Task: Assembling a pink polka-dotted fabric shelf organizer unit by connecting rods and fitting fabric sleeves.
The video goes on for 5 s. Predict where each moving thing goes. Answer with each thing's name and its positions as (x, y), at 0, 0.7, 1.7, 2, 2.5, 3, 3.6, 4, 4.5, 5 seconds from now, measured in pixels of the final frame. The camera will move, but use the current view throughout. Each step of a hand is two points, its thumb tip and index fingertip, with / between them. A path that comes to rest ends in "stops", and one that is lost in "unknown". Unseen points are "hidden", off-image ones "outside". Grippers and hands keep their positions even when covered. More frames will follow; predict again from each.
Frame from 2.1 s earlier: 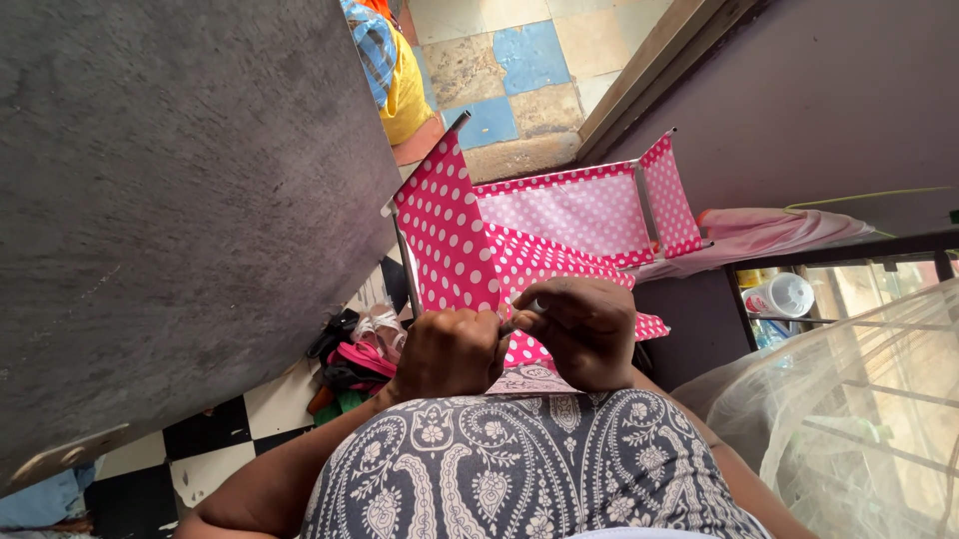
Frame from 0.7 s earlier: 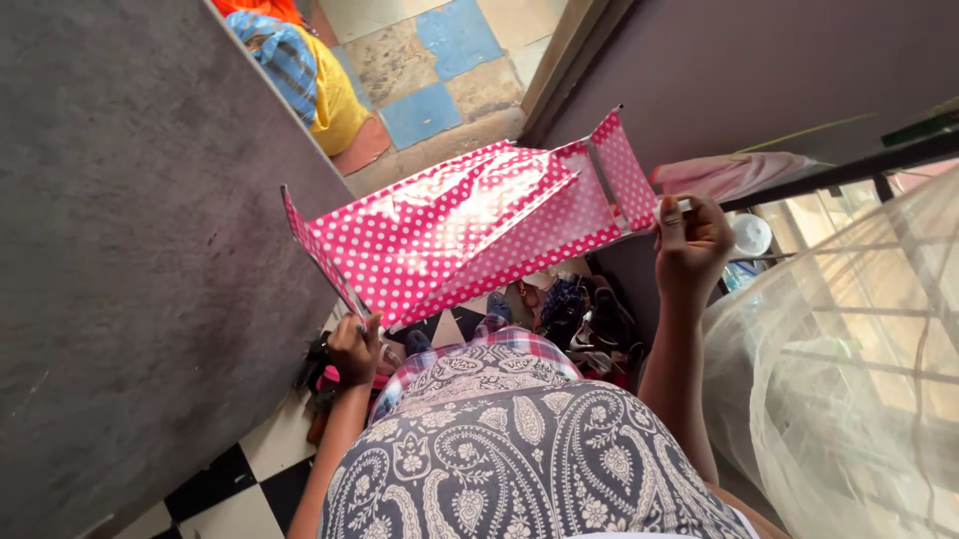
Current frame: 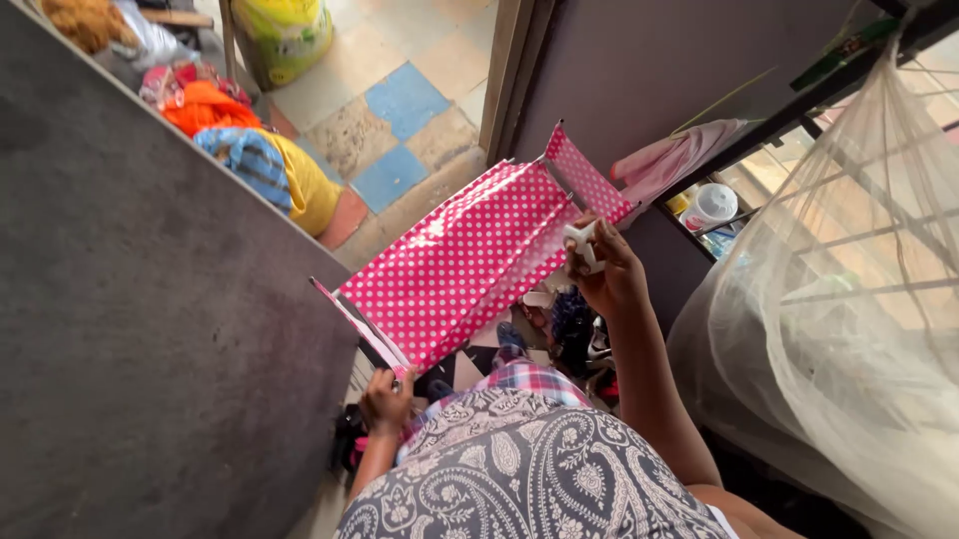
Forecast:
pink polka-dot fabric shelf organizer: (465, 262) (427, 239) stops
white plastic connector: (586, 252) (575, 256) (637, 186) (631, 172) (576, 146) (554, 131) (537, 111) (523, 57) outside (525, 13)
white plastic connector: (577, 235) (562, 250) (563, 188) (569, 170) (508, 144) (512, 108) (512, 121) (486, 109) (477, 36) (496, 33)
left hand: (411, 368)/(393, 384) (352, 331)/(346, 345) (562, 203)/(560, 182) (570, 186)/(565, 163) (515, 155)/(517, 128) (533, 148)/(536, 126) (543, 119)/(548, 87) (517, 98)/(518, 86) (498, 24)/(488, 16) (536, 25)/outside
right hand: (604, 223)/(583, 227) (555, 269)/(559, 239) (621, 210)/(634, 161) (604, 203)/(626, 143) (537, 162)/(569, 101) (540, 126)/(541, 85) (527, 121)/(517, 51) (511, 93)/(499, 53) (489, 16)/outside (549, 4)/outside

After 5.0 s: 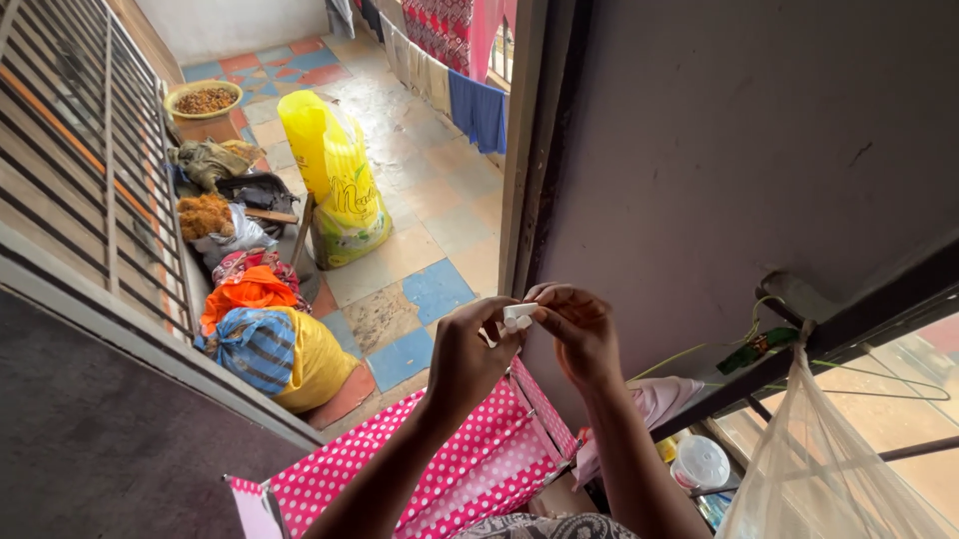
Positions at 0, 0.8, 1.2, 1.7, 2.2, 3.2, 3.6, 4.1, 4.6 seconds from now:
pink polka-dot fabric shelf organizer: (420, 464) (420, 464) (420, 464) (458, 506) (460, 479) (462, 473) (461, 474) (472, 511) outside
white plastic connector: (518, 314) (578, 367) (557, 371) (558, 384) (558, 394) (560, 401) (553, 400) (543, 401) (524, 429)
white plastic connector: (491, 332) (500, 420) hidden hidden hidden hidden hidden hidden hidden
left hand: (524, 331)/(523, 307) (499, 408)/(512, 407) (521, 409)/(522, 408) (562, 398)/(556, 386) (558, 397)/(560, 386) (560, 408)/(555, 384) (556, 408)/(549, 389) (537, 409)/(534, 396) (522, 434)/(517, 422)
right hand: (537, 312)/(540, 302) (586, 362)/(587, 358) (557, 371)/(554, 365) (559, 383)/(556, 377) (567, 392)/(556, 382) (568, 400)/(557, 389) (571, 398)/(561, 393) (594, 417)/(585, 412) (618, 477)/(608, 472)

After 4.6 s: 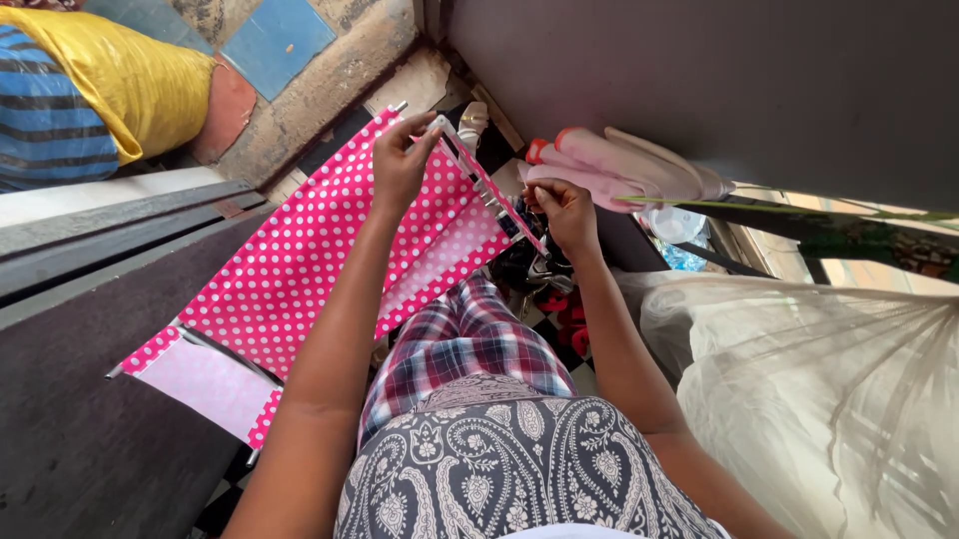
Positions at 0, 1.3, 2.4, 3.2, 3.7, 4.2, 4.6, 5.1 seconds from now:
pink polka-dot fabric shelf organizer: (345, 262) (328, 233) (318, 261) (352, 254) (372, 228) (315, 232) (314, 256) (306, 269)
white plastic connector: (441, 124) (460, 87) (499, 28) hidden hidden hidden hidden hidden
left hand: (437, 131)/(433, 115) (408, 252)/(409, 254) (436, 306)/(431, 307) (253, 306)/(235, 307) unknown
right hand: (538, 189)/(528, 183) (528, 201)/(526, 193) (556, 168)/(560, 168) (578, 87)/(583, 79) (558, 99)/(563, 102) (531, 146)/(530, 147) (526, 188)/(522, 182) (521, 180)/(515, 172)

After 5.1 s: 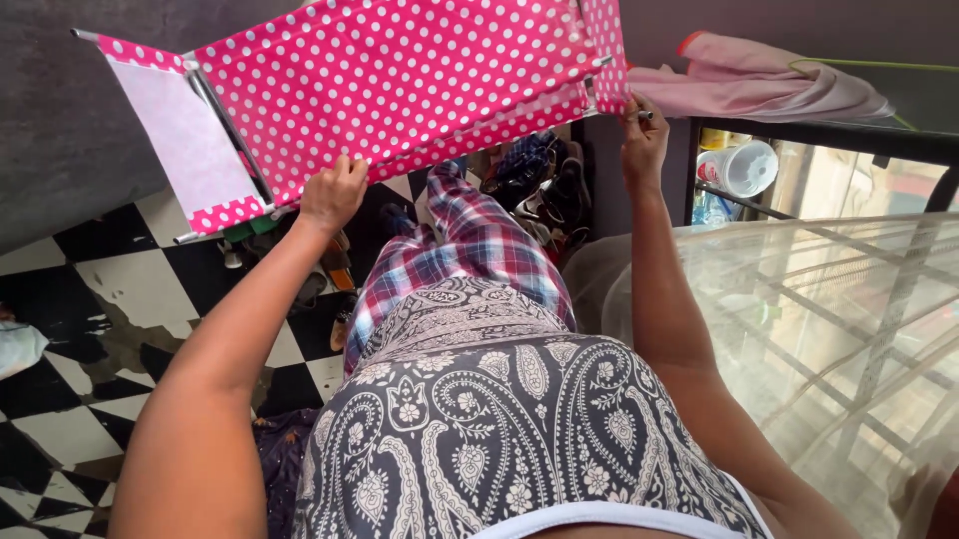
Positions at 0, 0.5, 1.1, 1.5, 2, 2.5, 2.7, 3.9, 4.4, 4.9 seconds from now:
pink polka-dot fabric shelf organizer: (390, 90) (405, 85) (412, 82) (418, 79) (413, 88) (405, 112) (405, 114) (390, 98) (379, 96) (354, 94)
left hand: (364, 178)/(356, 169) (359, 181)/(354, 173) (358, 177)/(356, 174) (362, 175)/(361, 168) (364, 179)/(363, 170) (366, 204)/(370, 195) (370, 212)/(376, 204) (356, 194)/(361, 173) (351, 189)/(353, 174) (339, 183)/(334, 174)
right hand: (631, 99)/(624, 88) (633, 96)/(612, 94) (605, 96)/(607, 79) (613, 91)/(610, 72) (597, 103)/(591, 99) (592, 116)/(585, 117) (591, 122)/(584, 121) (576, 121)/(576, 121) (567, 119)/(566, 118) (586, 176)/(580, 173)

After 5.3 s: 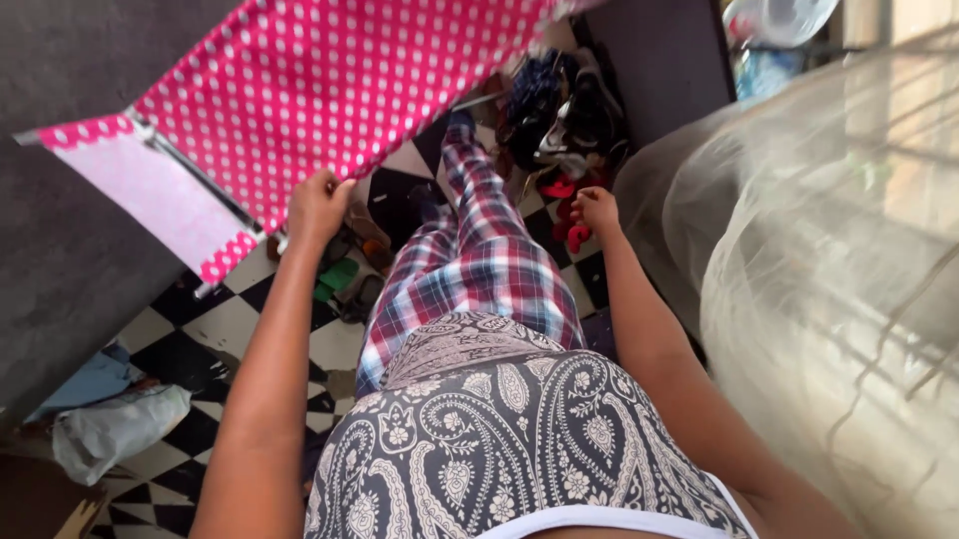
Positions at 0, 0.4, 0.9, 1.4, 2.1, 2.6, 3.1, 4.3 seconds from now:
pink polka-dot fabric shelf organizer: (307, 90) (226, 145) stops
white plastic connector: hidden hidden (368, 271) (400, 281) (427, 282) (419, 274) (422, 280) hidden
short metal rod: (477, 100) (477, 100) (477, 100) (477, 100) (475, 170) (469, 182) (433, 224) (424, 241)
left hand: (354, 182)/(337, 186) (372, 208)/(363, 219) (386, 265)/(383, 274) (411, 274)/(411, 281) (423, 278)/(431, 276) (415, 270)/(424, 267) (423, 276)/(429, 274) (381, 252)/(379, 240)
right hand: (580, 192)/(578, 190) (558, 212)/(558, 208) (537, 217)/(538, 212) (490, 200)/(491, 198) (463, 194)/(469, 195) (458, 203)/(459, 205) (439, 248)/(438, 246) (450, 215)/(437, 218)

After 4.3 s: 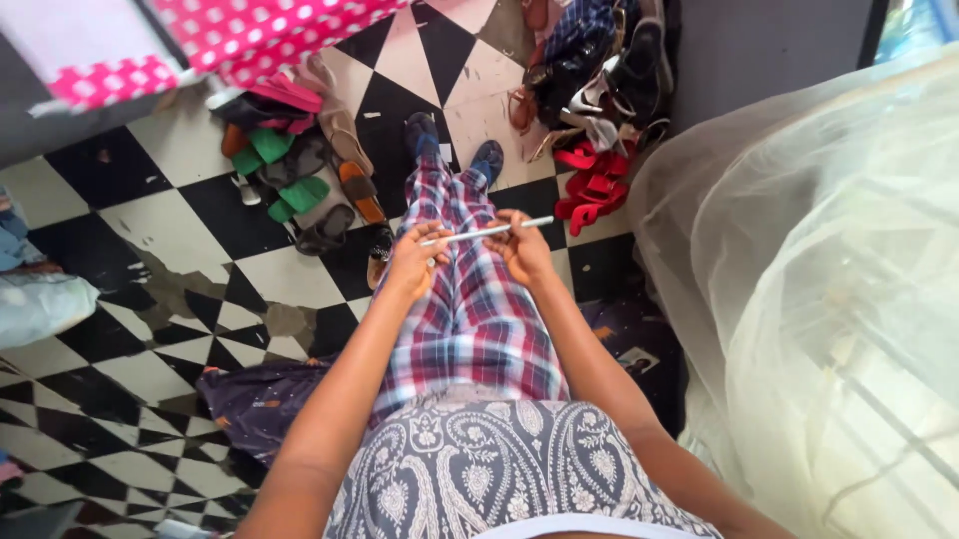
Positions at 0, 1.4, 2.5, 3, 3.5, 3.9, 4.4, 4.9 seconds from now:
pink polka-dot fabric shelf organizer: (210, 33) (486, 63) (469, 75) (475, 130) (433, 157) (436, 164) (422, 202) (403, 234)
short metal rod: (487, 232) (554, 172) (564, 167) (597, 182) (601, 107) (554, 90) (565, 120) (639, 112)
left hand: (441, 238)/(438, 223) (385, 200)/(388, 200) (388, 173)/(391, 164) (398, 229)/(400, 227) (348, 206)/(355, 211) (318, 213)/(334, 215) (317, 253)/(321, 256) (337, 266)/(341, 257)
right hand: (518, 210)/(502, 209) (558, 95)/(556, 105) (574, 92)/(569, 102) (607, 115)/(606, 132) (616, 45)/(611, 79) (607, 9)/(591, 45) (637, 60)/(610, 87) (649, 53)/(626, 51)

